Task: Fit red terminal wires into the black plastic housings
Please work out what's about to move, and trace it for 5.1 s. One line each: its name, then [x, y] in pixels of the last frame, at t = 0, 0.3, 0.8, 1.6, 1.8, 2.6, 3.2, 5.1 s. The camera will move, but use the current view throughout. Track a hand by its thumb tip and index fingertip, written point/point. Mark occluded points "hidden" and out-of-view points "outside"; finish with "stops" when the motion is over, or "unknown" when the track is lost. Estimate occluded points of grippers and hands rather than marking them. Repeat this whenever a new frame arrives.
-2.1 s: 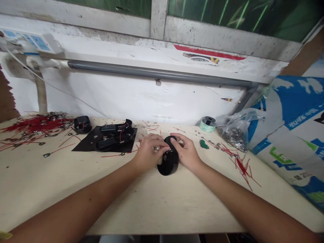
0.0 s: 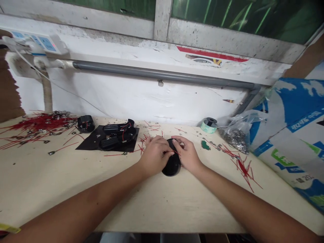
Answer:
black plastic housing: [172, 159] [173, 153] [172, 154] [167, 149] [167, 150] [167, 151] [162, 138] hidden
left hand: [172, 152]/[174, 156] [173, 146]/[170, 140] [175, 147]/[172, 141] [171, 144]/[166, 140] [171, 145]/[167, 140] [172, 146]/[167, 142] [165, 134]/[159, 132] [156, 144]/[163, 140]
right hand: [172, 139]/[170, 138] [178, 134]/[175, 132] [177, 134]/[176, 130] [170, 144]/[168, 146] [171, 144]/[169, 146] [170, 146]/[168, 150] [173, 140]/[166, 139] unknown

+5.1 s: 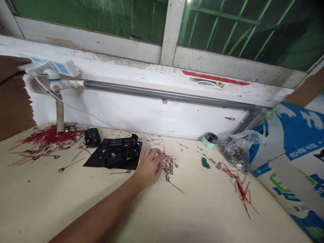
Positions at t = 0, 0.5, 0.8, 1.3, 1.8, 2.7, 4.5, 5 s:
black plastic housing: [122, 157] [122, 157] [122, 157] [122, 157] [130, 146] [138, 159] [163, 162] [163, 161]
left hand: [159, 163]/[165, 159] [162, 167]/[169, 164] [163, 165]/[167, 169] [162, 161]/[165, 164] [139, 137]/[130, 128] [145, 166]/[150, 152] [160, 176]/[177, 167] [159, 174]/[176, 166]

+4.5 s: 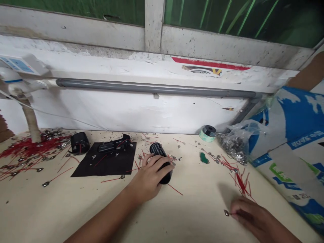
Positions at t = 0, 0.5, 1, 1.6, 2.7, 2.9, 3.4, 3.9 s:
black plastic housing: [160, 162] [160, 161] [174, 171] [169, 173] [162, 173] stops
red wire with metal terminal: hidden hidden hidden [174, 186] [167, 182] stops
left hand: [157, 179]/[175, 168] [155, 177]/[174, 167] [176, 190]/[187, 186] [162, 171]/[168, 167] [163, 163]/[166, 161] [164, 163]/[165, 162] [165, 166]/[167, 166] [165, 166]/[168, 167]

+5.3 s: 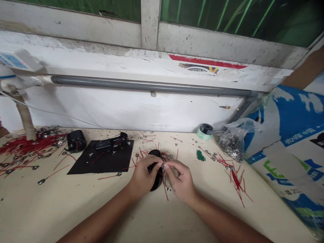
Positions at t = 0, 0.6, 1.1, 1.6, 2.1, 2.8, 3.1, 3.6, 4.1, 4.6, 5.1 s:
left hand: [162, 162]/[164, 166] [163, 162]/[165, 168] [162, 162]/[165, 169] [161, 163]/[165, 169] [161, 163]/[165, 169] [161, 163]/[165, 166] [156, 158]/[158, 157] [162, 164]/[165, 163] [162, 164]/[165, 165] [163, 168]/[167, 169] [164, 170]/[169, 172]
right hand: [166, 166]/[163, 167] [166, 166]/[163, 170] [166, 166]/[163, 168] [166, 166]/[162, 170] [166, 166]/[162, 169] [166, 165]/[163, 167] [168, 161]/[167, 165] [166, 163]/[164, 166] [171, 159]/[167, 155] [164, 159]/[163, 149] [165, 159]/[168, 147]

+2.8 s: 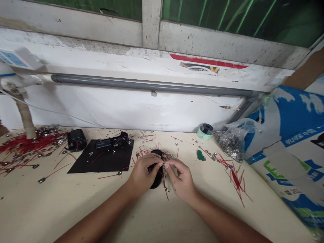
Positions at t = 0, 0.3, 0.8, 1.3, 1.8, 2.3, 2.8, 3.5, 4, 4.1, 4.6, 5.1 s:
black plastic housing: [156, 170] [157, 170] [157, 169] [157, 169] [158, 168] [160, 168] [162, 165] [161, 169] [161, 169] [161, 169] [160, 172] [161, 172]
left hand: [161, 163]/[165, 165] [156, 158]/[158, 157] [162, 164]/[165, 163] [162, 164]/[166, 165] [163, 168]/[168, 169] [164, 170]/[169, 172] [157, 161]/[155, 152] [157, 159]/[158, 156] [154, 156]/[155, 154] [153, 156]/[155, 154] [152, 157]/[154, 155] [154, 162]/[160, 160]
right hand: [166, 165]/[163, 167] [169, 161]/[167, 165] [166, 162]/[164, 165] [171, 159]/[167, 154] [164, 159]/[163, 149] [166, 159]/[168, 146] [169, 157]/[171, 147] [170, 159]/[170, 149] [170, 159]/[170, 149] [170, 159]/[170, 149] [168, 162]/[168, 151] [168, 162]/[169, 151]

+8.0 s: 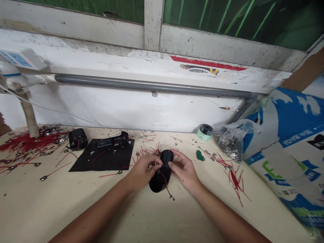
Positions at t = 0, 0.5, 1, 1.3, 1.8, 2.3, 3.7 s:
black plastic housing: [162, 171] [165, 176] stops
red wire with metal terminal: [166, 181] [171, 184] [172, 184] [172, 183] [173, 184] [173, 183] [174, 181]
left hand: [158, 165]/[162, 165] [161, 169]/[163, 172] stops

